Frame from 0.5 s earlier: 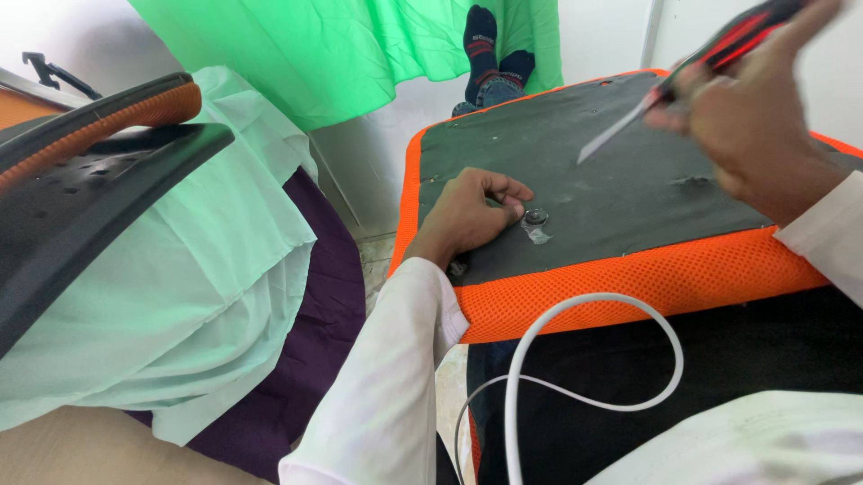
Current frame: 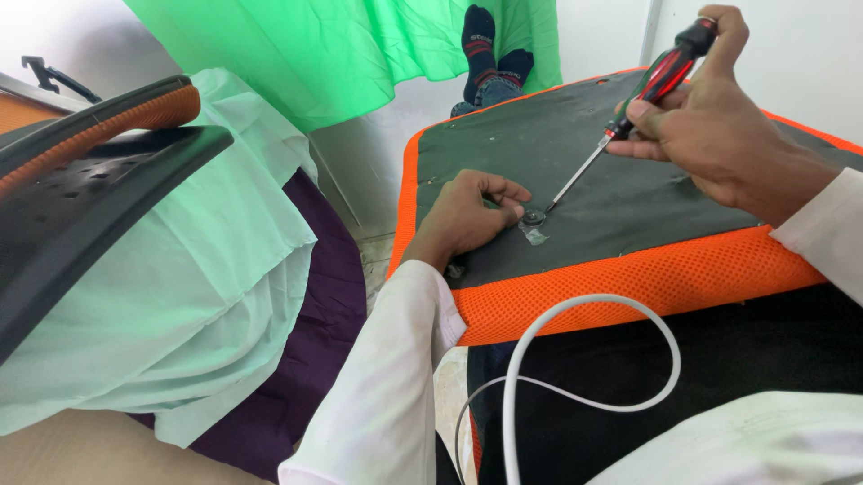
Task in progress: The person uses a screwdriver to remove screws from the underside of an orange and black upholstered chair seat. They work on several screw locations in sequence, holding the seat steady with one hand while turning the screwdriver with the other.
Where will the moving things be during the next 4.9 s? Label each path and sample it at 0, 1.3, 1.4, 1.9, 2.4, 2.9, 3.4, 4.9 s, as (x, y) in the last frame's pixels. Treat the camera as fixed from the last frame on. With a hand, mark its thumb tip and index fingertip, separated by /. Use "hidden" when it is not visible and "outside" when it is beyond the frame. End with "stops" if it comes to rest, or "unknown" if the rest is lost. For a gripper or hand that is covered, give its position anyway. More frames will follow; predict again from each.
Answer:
red and black screwdriver: (634, 115) (688, 78) (704, 70) (635, 128) (603, 139) (634, 125) (624, 122) (637, 123)
left hand: (516, 215)/(525, 197) (517, 219)/(522, 200) (519, 219)/(524, 200) (521, 218)/(524, 199) (523, 218)/(524, 200) (534, 227)/(538, 202) (524, 215)/(531, 199) (508, 199)/(534, 190)
right hand: (645, 109)/(707, 35) (658, 103)/(740, 28) (645, 118)/(717, 46) (646, 128)/(718, 59) (628, 126)/(661, 84) (633, 122)/(709, 51) (637, 117)/(706, 40) (645, 118)/(723, 39)

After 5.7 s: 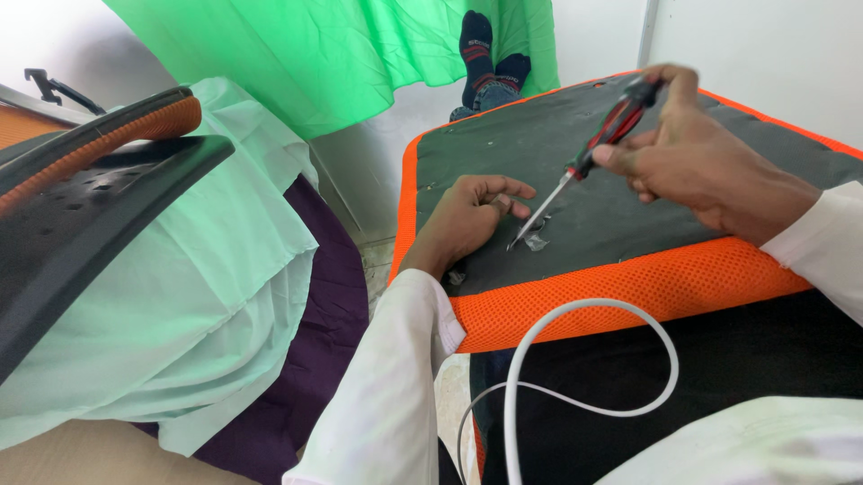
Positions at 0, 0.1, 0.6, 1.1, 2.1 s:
red and black screwdriver: (592, 155) (621, 124) (610, 104) (604, 108) (572, 105)
left hand: (508, 202)/(534, 194) (508, 201)/(534, 193) (530, 219)/(533, 207) (534, 225)/(534, 211) (547, 207)/(548, 204)
right hand: (610, 153)/(665, 79) (629, 130)/(698, 58) (618, 112)/(677, 8) (606, 111)/(655, 13) (571, 123)/outside

